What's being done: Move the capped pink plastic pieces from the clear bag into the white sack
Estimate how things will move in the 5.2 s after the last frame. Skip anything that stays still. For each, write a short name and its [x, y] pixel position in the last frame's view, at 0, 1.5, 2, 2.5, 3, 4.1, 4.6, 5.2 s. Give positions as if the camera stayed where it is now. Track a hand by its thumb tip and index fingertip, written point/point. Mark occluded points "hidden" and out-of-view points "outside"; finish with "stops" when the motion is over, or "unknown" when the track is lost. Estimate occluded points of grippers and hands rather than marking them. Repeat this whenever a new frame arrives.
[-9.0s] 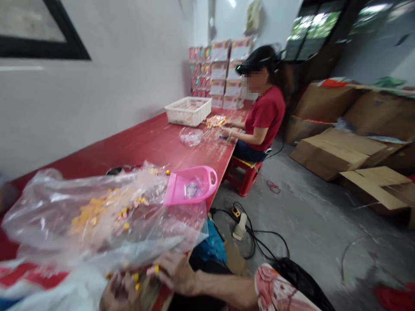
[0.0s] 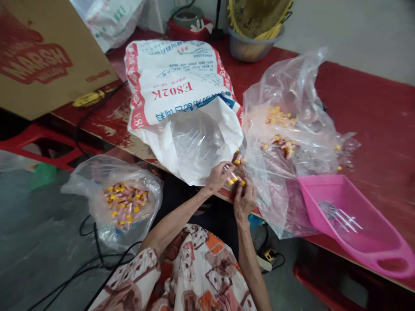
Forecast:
pink plastic piece with yellow cap: [241, 181] [241, 179] [240, 178] [241, 180] [242, 180] [243, 170] [238, 175] [237, 175]
bunch of yellow-capped pink pieces: [231, 178] [227, 179] hidden hidden hidden [239, 194] [173, 182] hidden
left hand: [235, 165]/[232, 168] [226, 162]/[225, 171] [234, 172]/[236, 170] [234, 172]/[234, 171] [237, 177]/[236, 178] [243, 182]/[236, 184] [165, 177]/[165, 180] [176, 177]/[178, 172]
right hand: [241, 183]/[242, 178] [241, 182]/[241, 176] [243, 182]/[241, 174] [242, 182]/[241, 175] [242, 183]/[241, 176] [246, 171]/[241, 168] [240, 177]/[238, 172] [238, 176]/[237, 172]

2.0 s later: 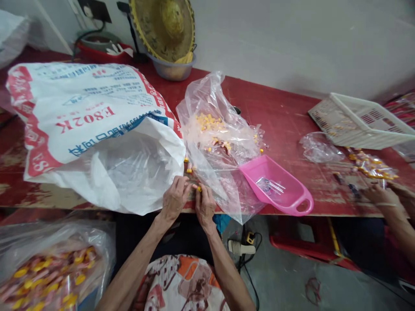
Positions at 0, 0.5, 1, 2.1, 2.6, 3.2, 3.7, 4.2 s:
pink plastic piece with yellow cap: [196, 187] [198, 189] [198, 189] [194, 179] [193, 185] stops
bunch of yellow-capped pink pieces: hidden hidden hidden [194, 205] [118, 223] hidden hidden hidden
left hand: [188, 184]/[190, 181] [188, 184]/[188, 183] [192, 187]/[192, 189] [192, 193]/[192, 196] [103, 223]/[107, 225] [115, 218]/[120, 209] [186, 179]/[187, 177] [190, 174]/[192, 165]
right hand: [199, 190]/[196, 183] [198, 190]/[197, 183] [198, 191]/[198, 184] [195, 181]/[194, 177] [194, 187]/[194, 182] [192, 187]/[192, 182] [197, 185]/[193, 179] [196, 185]/[192, 180]

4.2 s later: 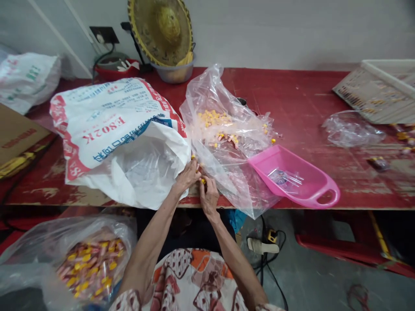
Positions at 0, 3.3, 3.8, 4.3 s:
pink plastic piece with yellow cap: [202, 181] hidden hidden [211, 172]

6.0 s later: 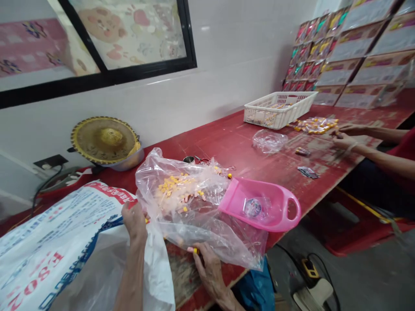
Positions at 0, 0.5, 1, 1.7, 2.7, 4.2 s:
pink plastic piece with yellow cap: [147, 220] [150, 203] [157, 206] hidden hidden hidden
left hand: [140, 200]/[128, 199] [158, 184]/[155, 184] [167, 184]/[163, 183] [167, 227]/[165, 229] [175, 262]/[175, 261] [182, 255]/[186, 250]

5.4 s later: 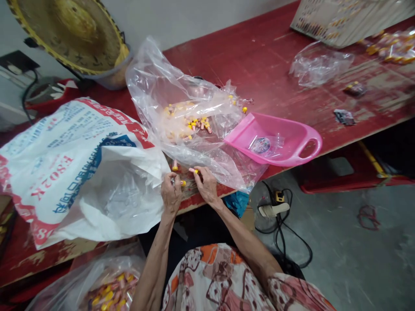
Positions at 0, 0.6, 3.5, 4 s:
left hand: [176, 176]/[176, 177] [190, 183]/[193, 184] [188, 204]/[184, 197] unknown
right hand: [196, 172]/[192, 168] [194, 174]/[195, 170] [187, 172]/[187, 170] unknown

